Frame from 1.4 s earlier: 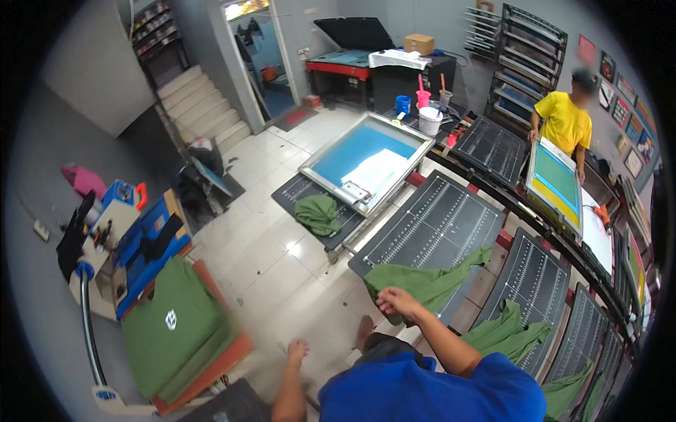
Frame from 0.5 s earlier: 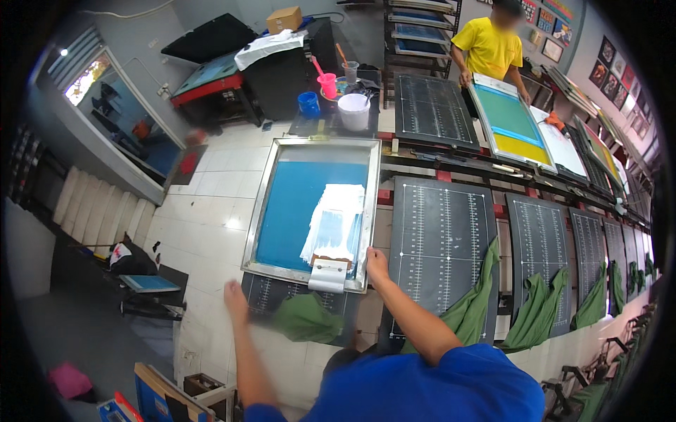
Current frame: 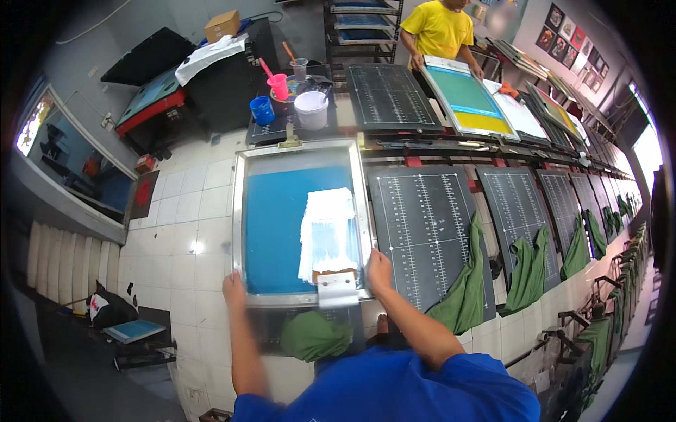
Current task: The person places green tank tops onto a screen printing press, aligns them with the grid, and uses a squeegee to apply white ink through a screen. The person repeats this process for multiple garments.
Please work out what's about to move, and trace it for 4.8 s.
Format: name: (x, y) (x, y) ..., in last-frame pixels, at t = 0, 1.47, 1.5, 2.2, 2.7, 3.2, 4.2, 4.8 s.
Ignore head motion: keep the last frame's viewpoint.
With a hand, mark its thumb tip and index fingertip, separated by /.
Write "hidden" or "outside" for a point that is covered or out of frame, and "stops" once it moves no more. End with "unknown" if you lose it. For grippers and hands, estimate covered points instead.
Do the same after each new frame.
aluminium printing screen with blue mesh: (301, 222) (419, 215) stops
green tank top: (316, 337) (319, 331) (318, 330) (295, 296) (259, 281) (297, 287) (266, 303) (264, 278)
metal-handled squeegee: (337, 289) (471, 269) stops
left hand: (236, 270)/(239, 278) (320, 328)/(313, 320) (307, 337)/(300, 329) (242, 266)/(242, 261) (199, 276)/(196, 265) (235, 306)/(253, 304) (173, 298)/(178, 283) (179, 278)/(196, 264)
right hand: (376, 249)/(369, 260) (502, 240)/(495, 240) (503, 242)/(495, 242) (341, 278)/(337, 285) (421, 218)/(388, 215) (337, 308)/(336, 302) (350, 301)/(346, 267) (391, 270)/(390, 250)

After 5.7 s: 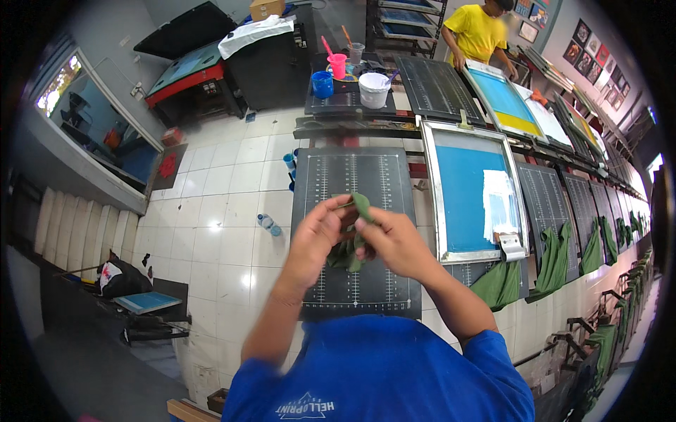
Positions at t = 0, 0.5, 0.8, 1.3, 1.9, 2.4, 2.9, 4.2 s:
green tank top: (351, 234) (370, 206) (349, 146) (353, 214) (354, 250) (348, 283) (353, 261) (354, 248)
left hand: (338, 217)/(351, 201) (265, 218)/(270, 210) (224, 100)/(232, 104) (276, 272)/(277, 276) (295, 320)/(297, 320) (288, 371)/(285, 371) (312, 210)/(309, 199) (318, 185)/(313, 184)
right hand: (358, 227)/(363, 232) (544, 135)/(513, 125) (487, 89)/(474, 90) (457, 270)/(447, 267) (420, 308)/(419, 308) (422, 347)/(424, 349) (396, 216)/(398, 201) (394, 181)/(397, 180)

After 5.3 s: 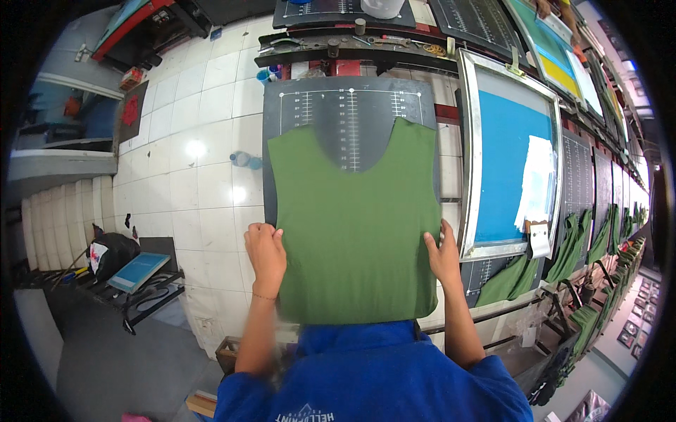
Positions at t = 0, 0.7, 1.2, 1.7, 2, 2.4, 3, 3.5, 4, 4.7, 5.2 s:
green tank top: (356, 232) (355, 229) (355, 231) (355, 232) (355, 233) (356, 231) (356, 233) (354, 233) (353, 233) (355, 232) (354, 302)
left hand: (281, 231)/(270, 230) (291, 318)/(293, 312) (284, 319)/(281, 319) (283, 305)/(279, 304) (282, 300)/(280, 303) (281, 302)/(278, 305) (303, 135)/(298, 119) (306, 128)/(302, 125) (306, 130)/(299, 125) (291, 320)/(288, 314) (267, 309)/(267, 308)
right hand: (428, 235)/(444, 220) (430, 305)/(428, 307) (428, 310)/(432, 313) (432, 293)/(435, 286) (432, 298)/(435, 302) (431, 301)/(432, 304) (403, 131)/(411, 113) (405, 123)/(406, 119) (401, 120)/(407, 114) (426, 308)/(423, 305) (426, 298)/(430, 295)

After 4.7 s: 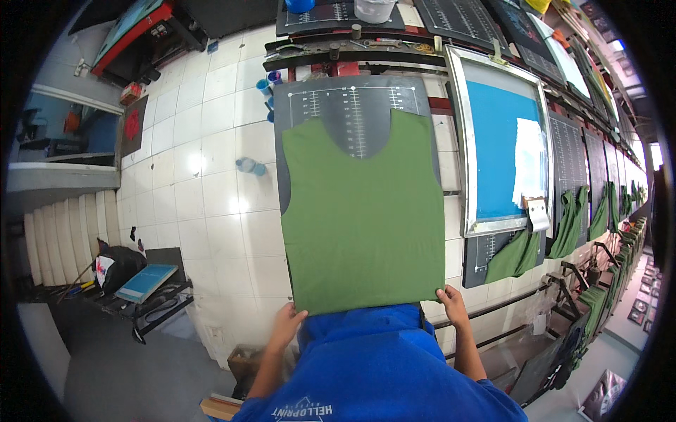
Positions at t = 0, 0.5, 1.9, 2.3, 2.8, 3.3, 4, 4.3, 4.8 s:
aluminium printing screen with blue mesh: (499, 145) (499, 145) (396, 175) (363, 169) stops
green tank top: (363, 222) (368, 288) stops
metal-handled squeegee: (537, 213) (537, 213) (455, 264) (424, 255) (416, 252) stops
left hand: (305, 312)/(303, 307) (281, 302)/(282, 302) (317, 236)/(315, 229) (288, 222)/(286, 216) (279, 217)/(279, 213) (281, 219)/(278, 214) (263, 223)/(266, 216) (258, 269)/(271, 266) (251, 280)/(258, 273)
right hand: (436, 291)/(433, 289) (436, 278)/(440, 276) (484, 201)/(477, 203) (457, 191)/(450, 193) (449, 192)/(444, 192) (447, 193)/(442, 194) (449, 193)/(435, 195) (442, 215)/(426, 216) (434, 210)/(426, 203)

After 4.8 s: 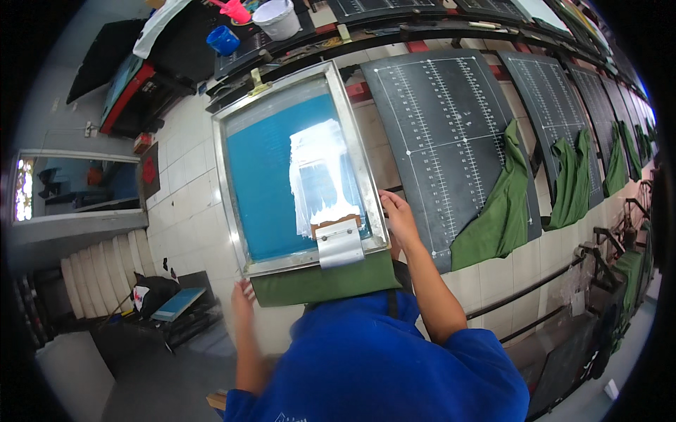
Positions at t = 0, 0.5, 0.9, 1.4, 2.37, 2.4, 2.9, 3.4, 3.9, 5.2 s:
aluminium printing screen with blue mesh: (297, 171) (298, 170) (303, 170) (435, 105) (434, 98) stops
metal-handled squeegee: (339, 242) (339, 242) (359, 240) (502, 175) (502, 167) stops
left hand: (233, 282)/(245, 278) (242, 251)/(250, 247) (245, 257)/(253, 250) (383, 195)/(377, 182) (255, 292)/(256, 286) (257, 295)/(258, 290) (290, 323)/(296, 321) (289, 329)/(289, 326) (322, 275)/(300, 255) (401, 282)/(400, 252)
right hand: (383, 197)/(376, 192) (388, 195)/(391, 194) (412, 190)/(410, 202) (528, 135)/(522, 149) (319, 203)/(313, 171) (317, 199)/(312, 166) (276, 235)/(267, 201) (241, 182)/(237, 151) (310, 144)/(312, 112) (420, 223)/(416, 218)

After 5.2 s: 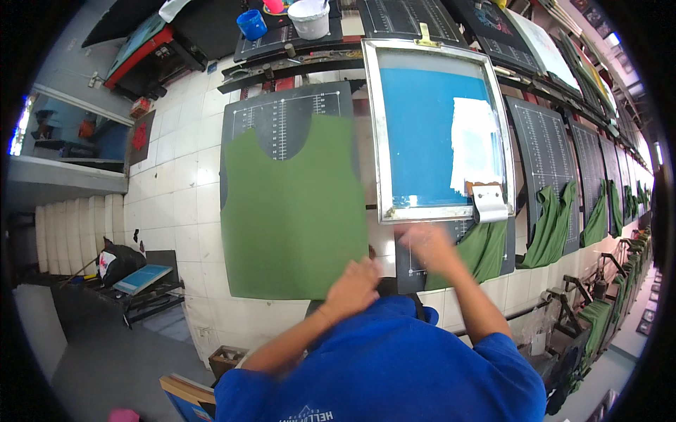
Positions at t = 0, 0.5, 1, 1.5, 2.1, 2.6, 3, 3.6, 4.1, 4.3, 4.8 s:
aluminium printing screen with blue mesh: (439, 131) (441, 130) (416, 134) (288, 172) (283, 169) (288, 170) (282, 172) (291, 168) (290, 169) (291, 170) (283, 172)
metal-handled squeegee: (488, 202) (488, 202) (475, 223) (347, 244) (345, 240) (344, 243) (337, 239) (334, 211) (332, 192) (332, 231) (330, 169)
left hand: (374, 294)/(377, 265) (389, 179)/(377, 177) (343, 189)/(336, 184) (227, 224)/(231, 220) (217, 224)/(228, 218) (214, 228)/(225, 223) (235, 231)/(237, 227) (328, 250)/(337, 260) (328, 251)/(338, 263) (334, 268)/(330, 280) (313, 179)/(319, 169)
right hand: (404, 240)/(400, 235) (513, 159)/(505, 167) (512, 172)/(500, 176) (389, 195)/(386, 192) (384, 192)/(380, 189) (382, 193)/(381, 191) (355, 208)/(369, 195) (343, 221)/(337, 208) (341, 200)/(334, 189) (344, 245)/(334, 229) (339, 172)/(332, 169)

